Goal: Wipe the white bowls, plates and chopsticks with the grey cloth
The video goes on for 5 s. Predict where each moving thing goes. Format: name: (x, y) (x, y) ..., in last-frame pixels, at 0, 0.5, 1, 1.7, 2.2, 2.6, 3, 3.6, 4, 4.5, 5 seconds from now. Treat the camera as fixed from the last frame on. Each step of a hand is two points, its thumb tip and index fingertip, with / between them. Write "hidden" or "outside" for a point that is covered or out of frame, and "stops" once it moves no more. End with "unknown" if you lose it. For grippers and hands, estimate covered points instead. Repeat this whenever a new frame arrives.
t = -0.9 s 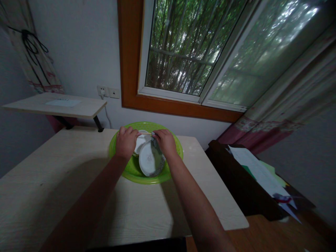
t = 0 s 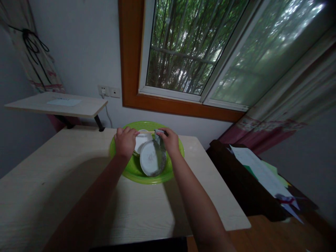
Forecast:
grey cloth: (159, 139) (165, 132) (152, 142) (153, 143) (150, 148) (155, 143) (151, 146) (155, 142) (152, 143) (151, 144) (158, 139)
pale wooden chopsticks: (145, 132) (147, 131) (145, 135) (143, 138) (144, 139) (142, 136) (143, 140) (142, 136) (142, 138) (142, 138) (144, 135)
left hand: (138, 133)/(138, 135) (139, 133)/(137, 134) (145, 138)/(142, 139) (140, 136)/(139, 137) (144, 140)/(142, 142) (137, 133)/(137, 136) (142, 138)/(141, 140) (136, 132)/(136, 135) (140, 136)/(140, 138) (140, 136)/(140, 138) (135, 132)/(135, 134)
right hand: (159, 131)/(158, 130) (169, 126)/(170, 125) (151, 135)/(151, 132) (153, 140)/(152, 137) (148, 144)/(147, 140) (155, 138)/(155, 135) (150, 143)/(149, 139) (154, 138)/(155, 135) (152, 141)/(151, 138) (151, 142)/(150, 138) (158, 135)/(158, 133)

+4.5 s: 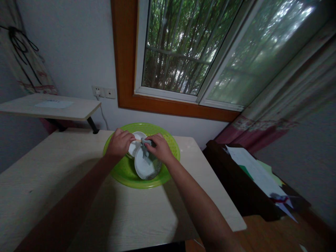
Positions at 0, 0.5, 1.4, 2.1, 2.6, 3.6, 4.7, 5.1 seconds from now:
grey cloth: (145, 146) (153, 142) (153, 140) (148, 140) (144, 149) (146, 148) (151, 143) (144, 151)
left hand: (135, 139)/(134, 141) (129, 135)/(130, 137) (133, 138)/(132, 139) (136, 140)/(135, 141) (135, 139)/(135, 141) (133, 138)/(134, 140) (128, 135)/(130, 137) (136, 141)/(136, 142)
right hand: (145, 145)/(145, 141) (153, 138)/(153, 136) (154, 136)/(154, 134) (146, 144)/(148, 131) (145, 144)/(145, 140) (147, 143)/(147, 141) (155, 136)/(154, 135) (146, 144)/(145, 143)

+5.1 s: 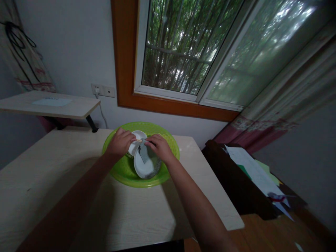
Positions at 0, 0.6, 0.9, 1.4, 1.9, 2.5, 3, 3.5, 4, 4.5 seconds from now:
left hand: (136, 140)/(135, 141) (136, 139)/(137, 138) (132, 136)/(132, 130) (136, 140)/(137, 133) (134, 138)/(134, 133) (136, 139)/(137, 140) (131, 135)/(131, 136) (134, 137)/(134, 140) (132, 137)/(133, 138) (128, 134)/(128, 136)

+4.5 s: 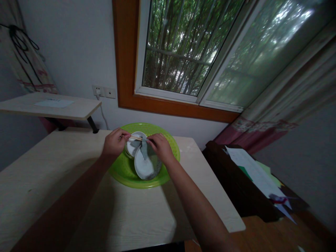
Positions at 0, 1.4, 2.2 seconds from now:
left hand: (128, 135)/(129, 137) (137, 142)/(139, 142) (131, 135)/(130, 138)

